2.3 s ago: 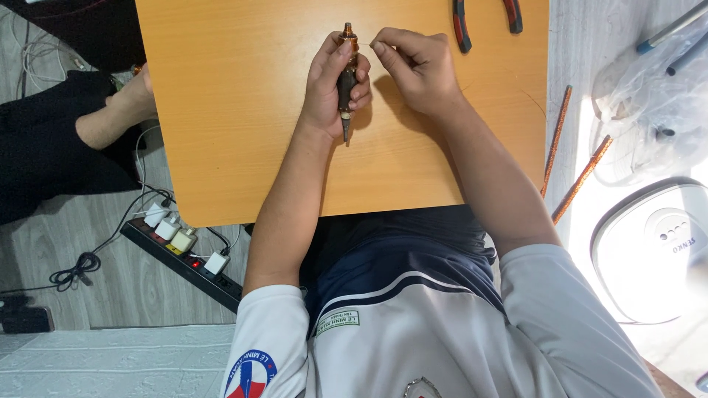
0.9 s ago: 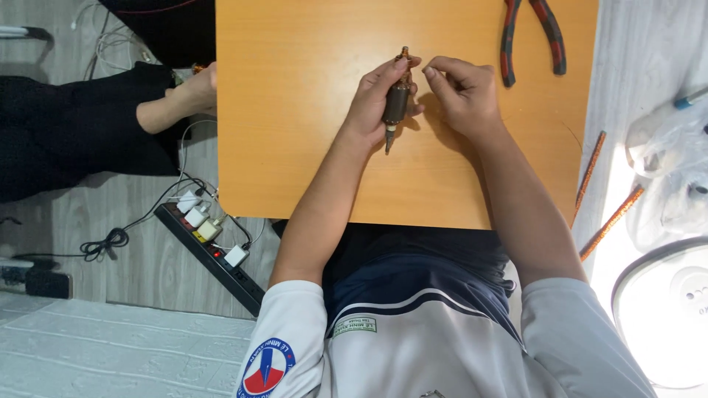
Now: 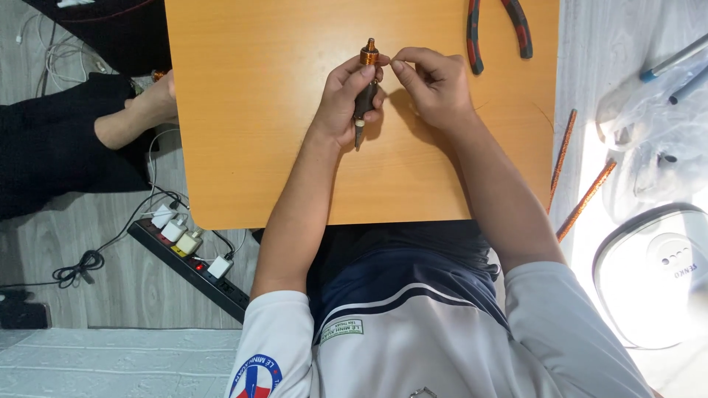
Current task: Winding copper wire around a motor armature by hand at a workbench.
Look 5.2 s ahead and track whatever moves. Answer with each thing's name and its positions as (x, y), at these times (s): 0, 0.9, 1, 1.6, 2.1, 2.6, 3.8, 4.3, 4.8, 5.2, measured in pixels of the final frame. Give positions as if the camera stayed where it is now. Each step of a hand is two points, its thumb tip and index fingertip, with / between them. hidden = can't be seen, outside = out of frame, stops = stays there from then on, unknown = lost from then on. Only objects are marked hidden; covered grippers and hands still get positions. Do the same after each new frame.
left hand: (373, 68)/(386, 60) (366, 70)/(365, 67) (359, 61)/(372, 50) (364, 54)/(378, 62) (363, 53)/(376, 65) (374, 59)/(384, 62) (380, 71)/(366, 67) (376, 71)/(386, 56) (368, 59)/(382, 65) (372, 67)/(364, 66)
right hand: (395, 62)/(394, 65) (398, 64)/(395, 63) (400, 59)/(399, 68) (406, 53)/(410, 73) (399, 64)/(397, 65) (385, 64)/(383, 67) (393, 63)/(390, 76) (392, 60)/(390, 70) (391, 61)/(387, 64) (392, 60)/(394, 65)

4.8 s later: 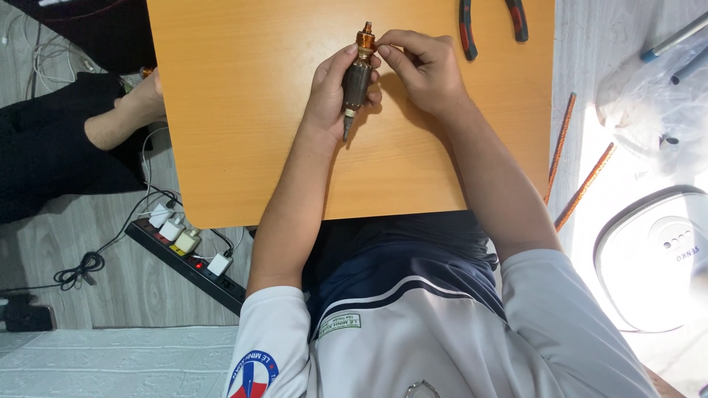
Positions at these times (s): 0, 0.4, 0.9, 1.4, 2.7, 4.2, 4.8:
left hand: (356, 46)/(371, 52) (361, 54)/(353, 54) (353, 42)/(373, 40) (363, 59)/(370, 50) (375, 57)/(356, 54) (350, 40)/(359, 51) (347, 37)/(354, 40)
right hand: (380, 47)/(377, 51) (382, 47)/(384, 51) (390, 40)/(390, 46) (382, 47)/(387, 64) (385, 42)/(393, 49) (381, 46)/(384, 55) (383, 44)/(386, 51)

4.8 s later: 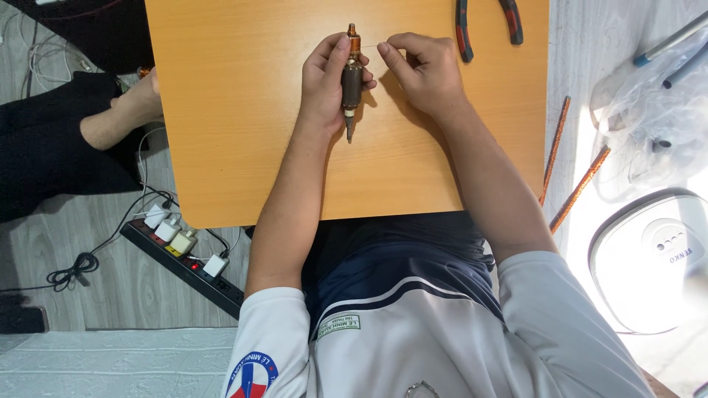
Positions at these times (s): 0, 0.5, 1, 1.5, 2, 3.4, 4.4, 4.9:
left hand: (346, 39)/(353, 43) (341, 38)/(355, 44) (341, 39)/(358, 38) (330, 32)/(359, 36) (333, 33)/(359, 43) (332, 32)/(362, 46) (337, 35)/(361, 46) (347, 43)/(362, 44)
right hand: (381, 46)/(384, 53) (380, 47)/(385, 61) (380, 47)/(385, 61) (378, 52)/(388, 71) (378, 51)/(389, 69) (379, 51)/(388, 67) (379, 50)/(385, 64) (376, 54)/(389, 72)

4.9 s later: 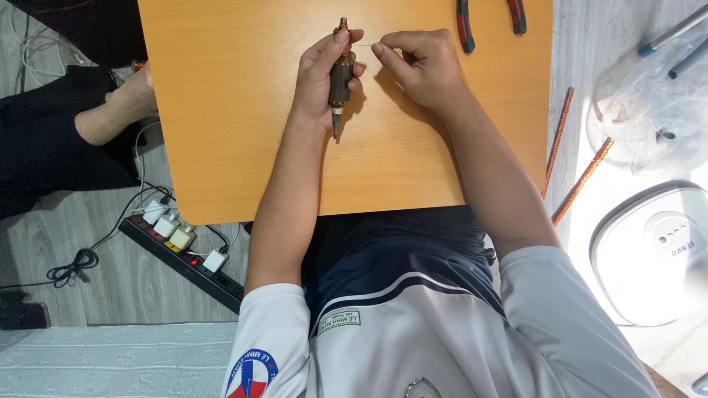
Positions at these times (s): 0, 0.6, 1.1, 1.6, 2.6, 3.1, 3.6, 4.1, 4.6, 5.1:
motor armature with dark core and copper commutator: (341, 80) (339, 80) (340, 77) (354, 67) (348, 63) (343, 65) (358, 70) (350, 76) (348, 77) (346, 81)
thin copper wire strand: (367, 45) (367, 45) (368, 42) (386, 37) (384, 25) (383, 20) (378, 34) (369, 44) (368, 45) (368, 50)
left hand: (346, 34)/(360, 35) (334, 26)/(362, 37) (339, 29)/(355, 40) (351, 18)/(373, 31) (352, 20)/(358, 22) (351, 22)/(359, 39) (369, 30)/(378, 31) (333, 22)/(361, 32) (344, 32)/(364, 40) (346, 35)/(358, 43)
right hand: (375, 45)/(389, 63) (374, 45)/(387, 64) (375, 43)/(390, 64) (392, 36)/(396, 47) (394, 21)/(398, 37) (393, 21)/(393, 21) (384, 37)/(378, 32) (375, 43)/(377, 60) (372, 45)/(375, 61) (372, 50)/(371, 57)

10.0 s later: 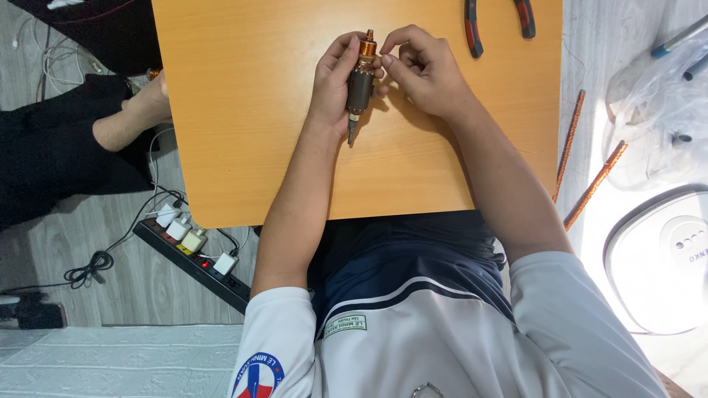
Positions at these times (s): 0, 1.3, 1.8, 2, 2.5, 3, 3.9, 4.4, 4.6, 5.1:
left hand: (358, 40)/(366, 40) (356, 38)/(374, 31) (357, 40)/(372, 32) (356, 39)/(364, 31) (353, 38)/(368, 33) (358, 43)/(360, 48) (354, 41)/(362, 45) (344, 34)/(357, 31) (351, 39)/(363, 34) (350, 37)/(367, 30)
right hand: (385, 59)/(385, 55) (396, 58)/(377, 57) (397, 53)/(384, 50) (399, 51)/(385, 49) (401, 56)/(379, 50) (392, 54)/(386, 50) (390, 52)/(392, 48) (395, 55)/(386, 52) stops

